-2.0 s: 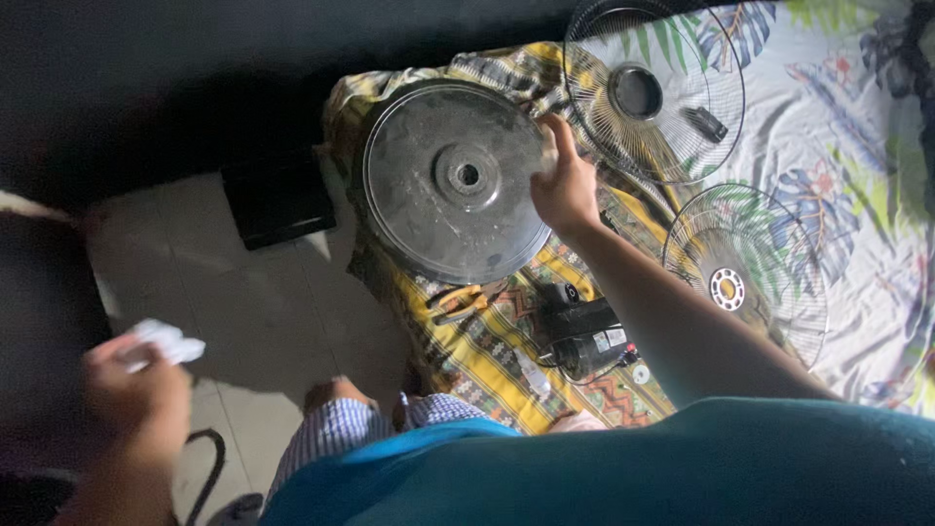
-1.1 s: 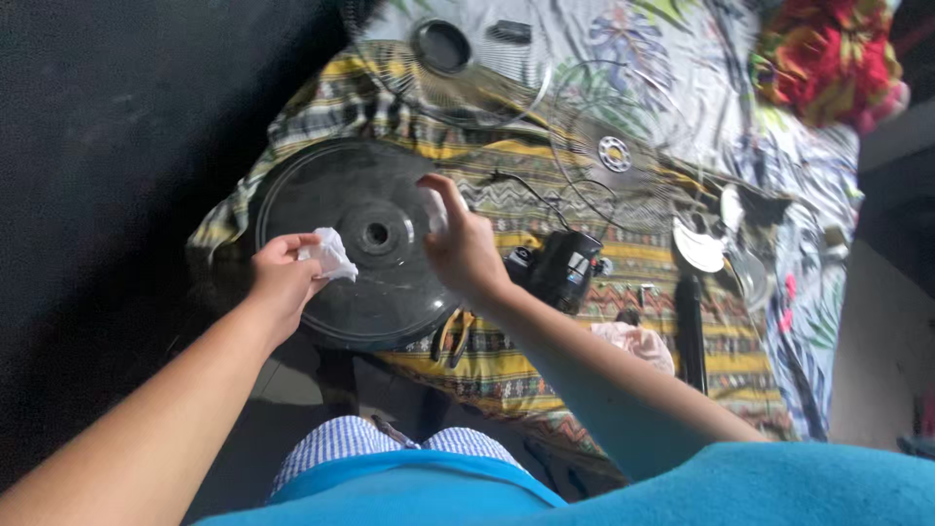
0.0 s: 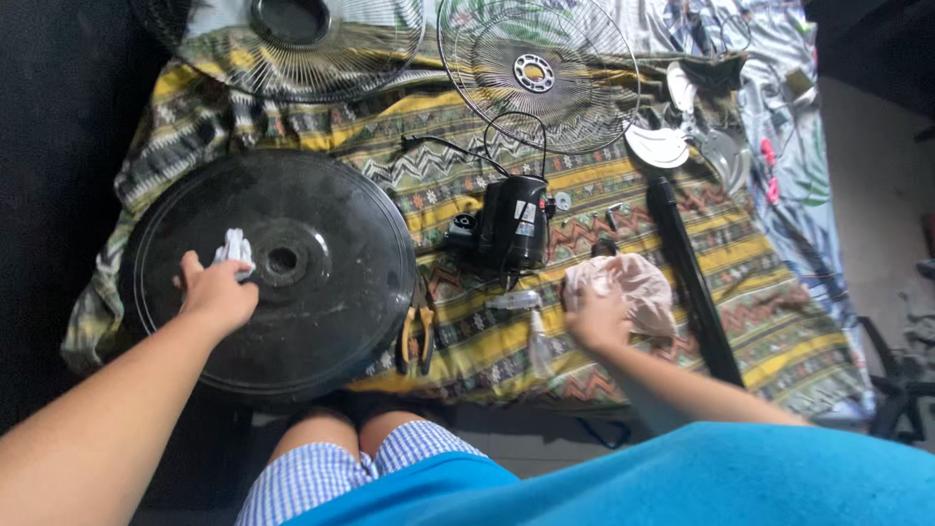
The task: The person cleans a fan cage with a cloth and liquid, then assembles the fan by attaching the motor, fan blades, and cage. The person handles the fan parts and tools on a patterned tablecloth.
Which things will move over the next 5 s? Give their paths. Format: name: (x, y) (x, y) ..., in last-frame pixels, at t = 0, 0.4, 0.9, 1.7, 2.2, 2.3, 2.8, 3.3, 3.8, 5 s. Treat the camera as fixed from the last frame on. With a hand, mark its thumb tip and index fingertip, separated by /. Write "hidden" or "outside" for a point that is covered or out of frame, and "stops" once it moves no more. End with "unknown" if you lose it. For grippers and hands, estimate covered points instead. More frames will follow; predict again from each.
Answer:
crumpled white wipe: (234, 251) (247, 242) (267, 295) (183, 412) (178, 463) (184, 460) (191, 459) (201, 456) (203, 452) (310, 337)
small clear spray bottle: (514, 301) (514, 301) (496, 289) (412, 233) (328, 262) (327, 256) (332, 250) (338, 305) (396, 232) (445, 339)
pale pink cloth: (622, 295) (630, 290) (626, 288) (565, 370) stops
left hand: (256, 286)/(252, 265) (257, 285)/(244, 273) (265, 294)/(267, 288) (171, 420)/(192, 426) (166, 471)/(184, 490) (170, 468)/(189, 488) (178, 464)/(192, 489) (191, 463)/(196, 483) (194, 458)/(196, 465) (287, 335)/(289, 332)
right hand: (569, 319)/(583, 293) (577, 297)/(585, 288) (537, 299)/(540, 283) (414, 217)/(355, 159) (312, 293)/(288, 243) (314, 272)/(295, 229) (330, 254)/(311, 225) (343, 309)/(320, 280) (404, 238)/(394, 210) (412, 308)/(444, 303)

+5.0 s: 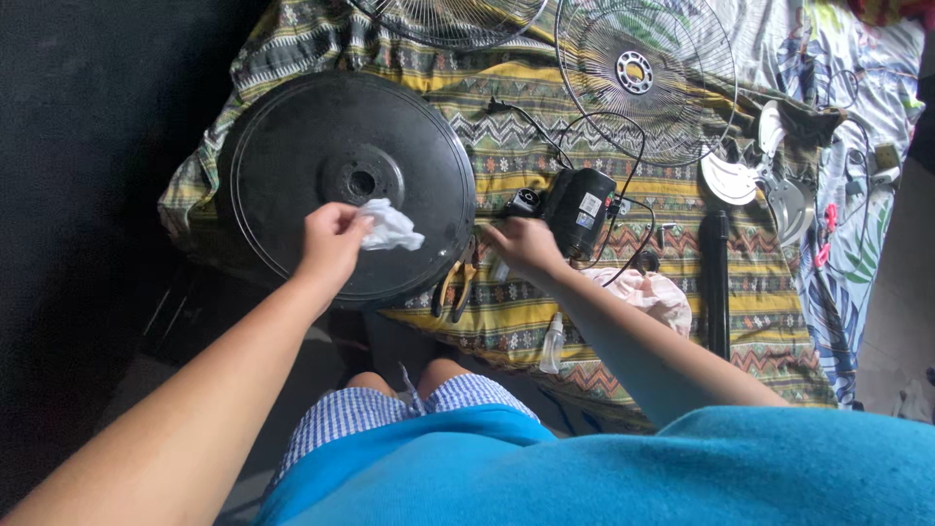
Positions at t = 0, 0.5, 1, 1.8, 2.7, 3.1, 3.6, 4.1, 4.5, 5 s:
crumpled white wipe: (389, 226) (393, 214) (508, 126) (450, 162) (420, 206) (320, 147) (298, 230) (289, 207) (371, 81) (378, 280)
round black fan base: (352, 187) (352, 187) (345, 198) (368, 193) (350, 187) (360, 183) (366, 193) (367, 190) (372, 190) (357, 185)
left hand: (372, 217)/(371, 216) (365, 200)/(368, 197) (270, 253)/(233, 272) (268, 245)/(274, 269) (307, 254)/(252, 232) (255, 246)/(242, 244) (231, 241)/(271, 255) (220, 241)/(265, 237) (233, 238)/(261, 268) (208, 228)/(233, 246)
right hand: (479, 231)/(503, 239) (422, 211)/(408, 209) (496, 151)/(497, 161) (385, 184)/(424, 148) (373, 256)/(385, 210) (310, 213)/(296, 170) (291, 282)/(262, 237) (249, 268)/(245, 218) (339, 126)/(348, 107) (367, 336)/(357, 279)

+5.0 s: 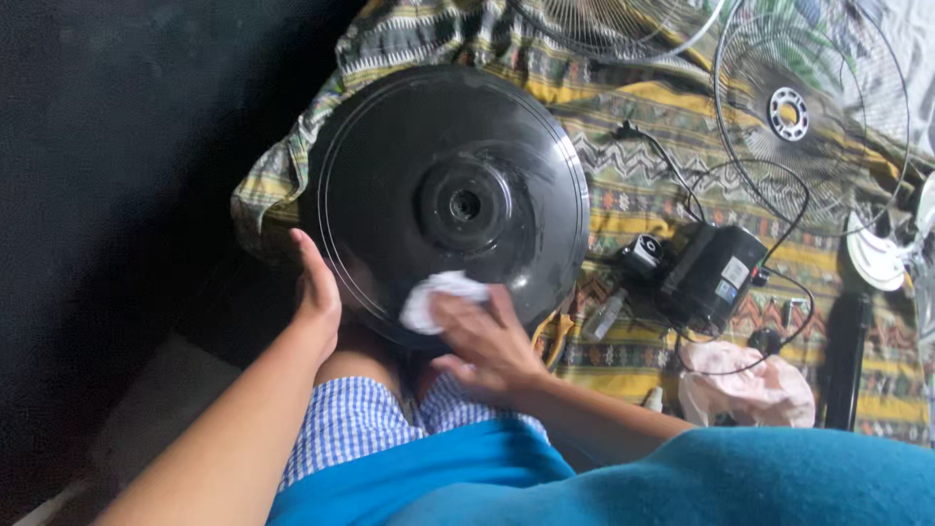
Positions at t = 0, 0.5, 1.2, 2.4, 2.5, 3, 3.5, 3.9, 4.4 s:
crumpled white wipe: (440, 300) (435, 159) (389, 268) (577, 177) (566, 236) (517, 158) (581, 328) (590, 351) (590, 351)
pale pink cloth: (745, 387) (745, 387) (745, 387) (745, 387) (745, 387) (745, 387) (745, 387) (729, 323) (853, 254)
round black fan base: (454, 206) (446, 213) (447, 202) (448, 207) (445, 205) (448, 211) (444, 205) (400, 175) (390, 188)
left hand: (297, 232)/(309, 250) (305, 234)/(310, 254) (301, 229)/(309, 255) (311, 223)/(309, 254) (309, 222)/(304, 254) (308, 232)/(307, 262) (321, 246)/(319, 278) (321, 271)/(329, 295) (317, 293)/(330, 308)
right hand: (439, 365)/(434, 302) (418, 229)/(408, 199) (366, 348)/(360, 277) (537, 216)/(553, 175) (524, 277)/(551, 232) (477, 181)/(474, 154) (537, 364)/(557, 319) (678, 324)/(737, 328) (617, 317)/(618, 298)

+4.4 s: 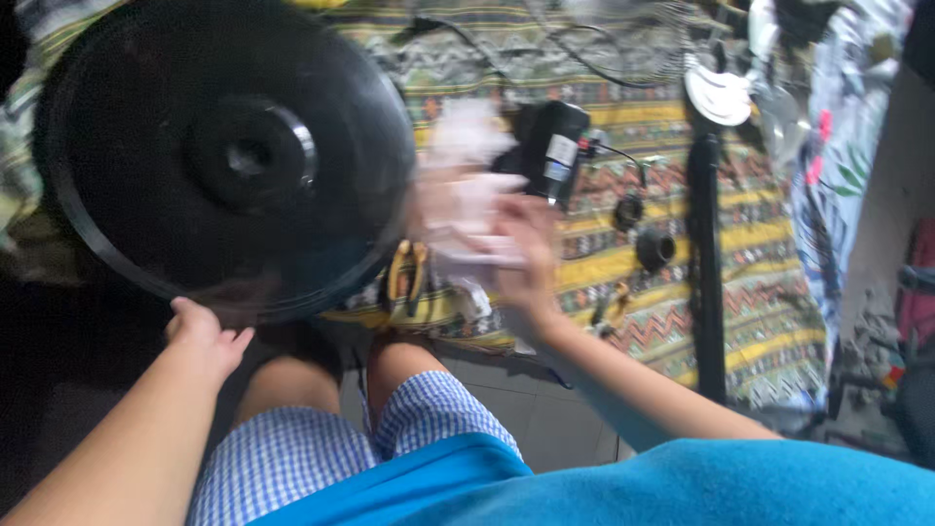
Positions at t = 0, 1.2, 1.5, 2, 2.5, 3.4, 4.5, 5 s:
pale pink cloth: (467, 197) (25, 227) (293, 188) (211, 81) (196, 217) (45, 99) (585, 254) (658, 256)
black fan motor with cord: (549, 152) (549, 152) (549, 152) (549, 152) (549, 152) (549, 152) (549, 152) (615, 121)
round black fan base: (234, 156) (297, 151) (306, 151) (311, 150) (293, 160) (307, 155) (282, 145) (282, 145)
left hand: (179, 300)/(210, 309) (207, 292)/(243, 279) (213, 292)/(247, 287) (216, 290)/(243, 291) (215, 301)/(247, 296) (215, 294)/(245, 291) (335, 250)/(324, 257) (495, 151)/(442, 103)
right hand: (496, 251)/(496, 230) (259, 319)/(203, 285) (379, 217)/(357, 183) (256, 83)/(253, 27) (303, 221)/(290, 171) (133, 118)/(118, 45) (586, 246)/(566, 255) (620, 279)/(589, 273)

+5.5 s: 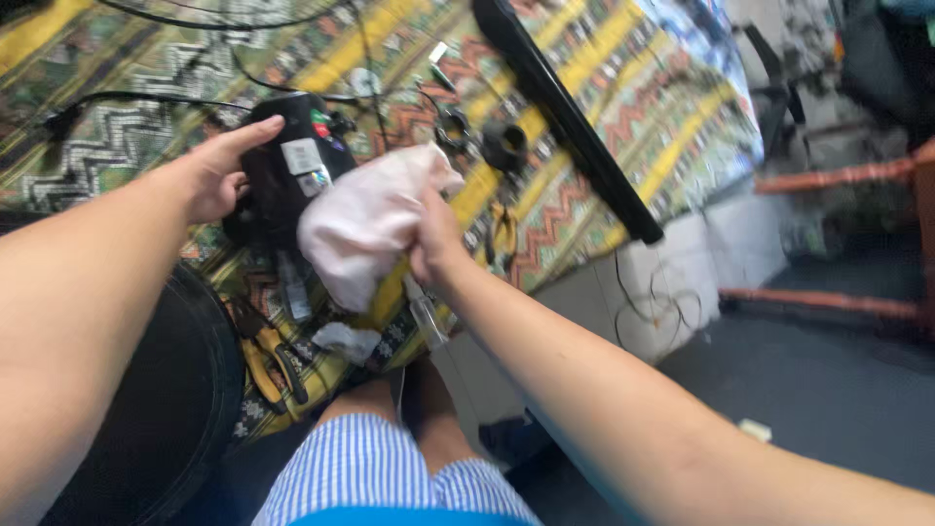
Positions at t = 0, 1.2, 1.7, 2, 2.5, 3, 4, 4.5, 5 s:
pale pink cloth: (373, 219) (446, 151) (460, 169) (483, 190) (314, 96) (121, 74) (463, 190) (539, 317) (439, 303)
black fan motor with cord: (297, 168) (226, 152) (295, 136) (177, 130) (128, 109) (219, 102) (191, 165) (117, 135) (151, 145)
left hand: (278, 124)/(275, 135) (210, 67)/(215, 124) (224, 68)/(298, 101) (113, 69)/(227, 56) (99, 80)/(203, 64) (140, 67)/(216, 93) (107, 78)/(201, 79) (45, 91)/(28, 135) (71, 130)/(107, 184)
right hand: (418, 177)/(395, 174) (392, 157)/(393, 179) (464, 132)/(441, 150) (505, 158)/(491, 160) (298, 169)/(293, 140) (277, 171)/(205, 118) (493, 175)/(474, 176) (540, 291)/(537, 293) (405, 336)/(444, 275)

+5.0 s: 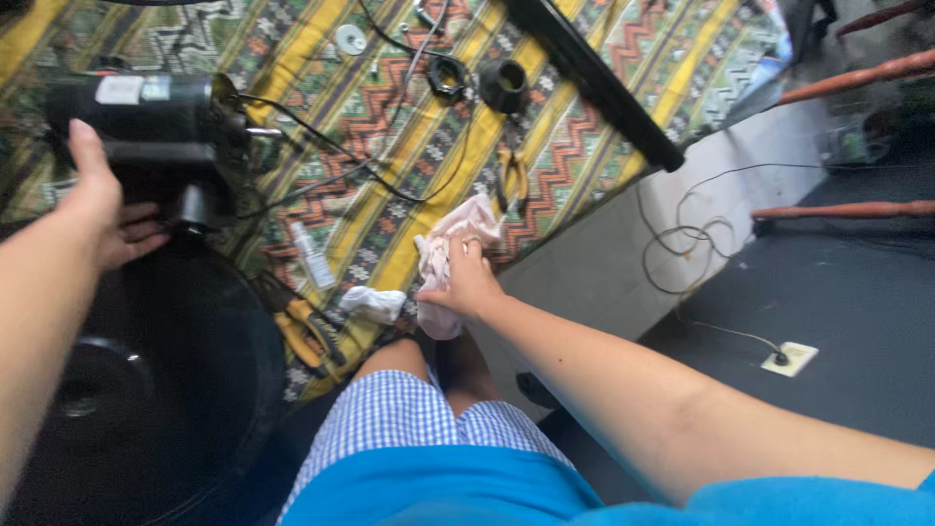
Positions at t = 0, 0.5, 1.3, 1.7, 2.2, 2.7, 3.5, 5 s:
small clear spray bottle: (313, 256) (313, 256) (401, 232) hidden hidden hidden hidden hidden
clear bottle with white nozzle: hidden hidden (447, 202) (546, 134) (722, 115) (851, 24) hidden hidden
pale pink cloth: (453, 263) (359, 311) (446, 272) (548, 227) (710, 172) (770, 92) stops
black fan motor with cord: (149, 131) (123, 159) stops
left hand: (80, 130)/(126, 180) (254, 244)/(245, 260) (403, 261)/(381, 245) (499, 224)/(487, 205) (411, 234)/(403, 241) (356, 312)/(348, 319) (368, 308)/(361, 312) (345, 334)/(339, 334)
right hand: (424, 299)/(456, 236) (388, 360)/(355, 320) (454, 248)/(435, 245) (532, 182)/(508, 184) (687, 139)/(680, 147) (722, 63)/(768, 47) (631, 191)/(628, 196) (496, 129)/(501, 20)

